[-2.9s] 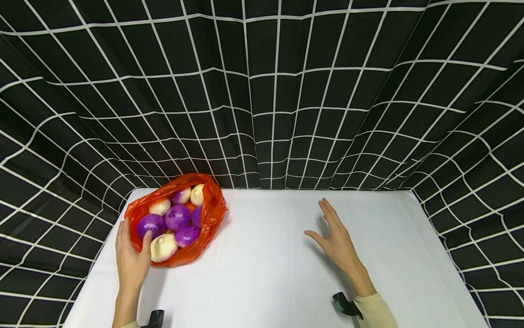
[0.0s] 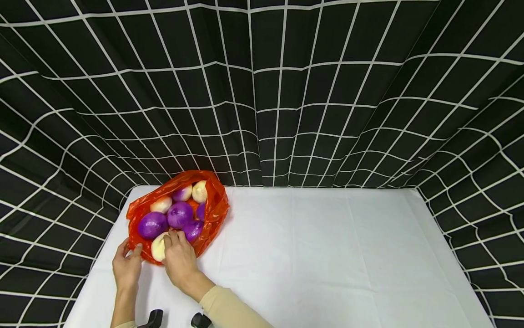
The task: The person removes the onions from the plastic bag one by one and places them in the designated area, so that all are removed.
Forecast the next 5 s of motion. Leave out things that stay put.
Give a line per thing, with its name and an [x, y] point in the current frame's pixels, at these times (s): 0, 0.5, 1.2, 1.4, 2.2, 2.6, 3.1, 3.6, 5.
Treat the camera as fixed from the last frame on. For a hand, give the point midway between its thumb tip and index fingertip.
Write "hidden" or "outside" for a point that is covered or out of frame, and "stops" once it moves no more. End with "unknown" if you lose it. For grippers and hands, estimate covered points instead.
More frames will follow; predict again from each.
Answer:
white peeled onion: [163, 247] [162, 248] [155, 248] [159, 247] [188, 237] [208, 226] [243, 207] [260, 203] [269, 206]
right hand: [169, 247] [169, 248] [162, 248] [163, 249] [190, 240] [210, 229] [247, 208] [264, 203] [275, 203]

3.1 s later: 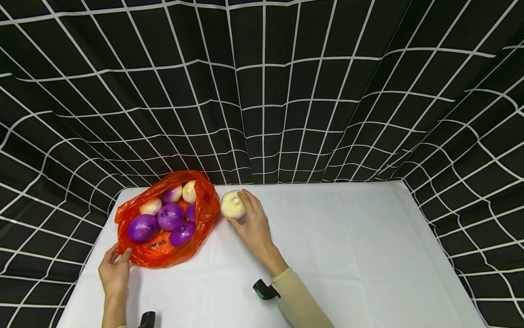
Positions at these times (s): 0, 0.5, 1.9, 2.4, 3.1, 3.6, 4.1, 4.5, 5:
white peeled onion: [233, 205] [250, 200] [260, 203] stops
right hand: [237, 206] [255, 200] [265, 200] [259, 196] [197, 222] [190, 229] [190, 233] [186, 234] [187, 236]

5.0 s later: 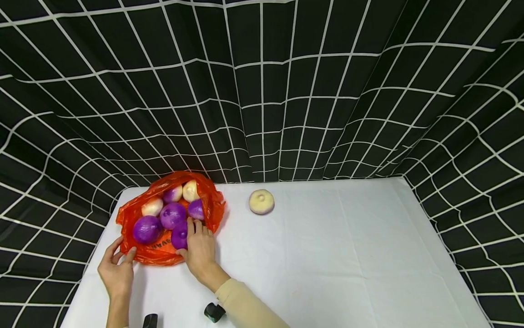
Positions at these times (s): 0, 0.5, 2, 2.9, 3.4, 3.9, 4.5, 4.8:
purple peeled onion: [183, 237] [181, 237] [233, 199] [280, 194] [289, 201] stops
right hand: [188, 235] [184, 236] [238, 199] [285, 194] [295, 200] stops

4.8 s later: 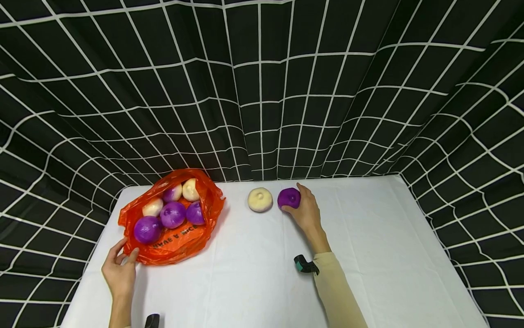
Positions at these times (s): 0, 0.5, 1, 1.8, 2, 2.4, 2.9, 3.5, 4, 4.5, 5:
right hand: [296, 195] [295, 195] [282, 188] [203, 216] [204, 216] [202, 212] [202, 207] [203, 206] [199, 209] [192, 213] [190, 213]

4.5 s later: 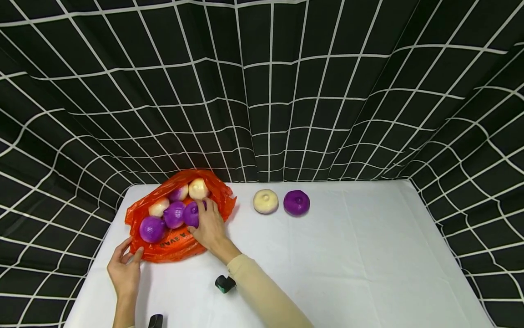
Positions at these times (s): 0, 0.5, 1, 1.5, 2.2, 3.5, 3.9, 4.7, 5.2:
purple peeled onion: [195, 214] [193, 213] [209, 210] [223, 211] [286, 196] [329, 204] stops
right hand: [197, 214] [196, 214] [210, 212] [225, 212] [287, 195] [334, 202] [334, 202] [337, 200] [322, 185]

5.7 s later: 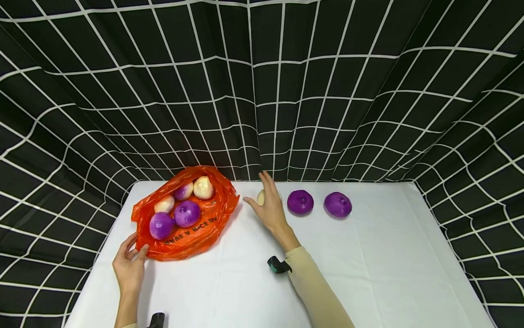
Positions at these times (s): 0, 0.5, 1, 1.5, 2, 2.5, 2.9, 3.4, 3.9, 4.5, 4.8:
purple peeled onion: [187, 214] [187, 214] [187, 214] [187, 214] [185, 215] [185, 214] [185, 209] [196, 198] [212, 192] [242, 186] [253, 184]
right hand: [258, 186] [221, 192] [191, 211] [182, 215] [186, 213] [187, 214] [186, 209] [199, 199] [214, 193] [245, 186] [256, 184]

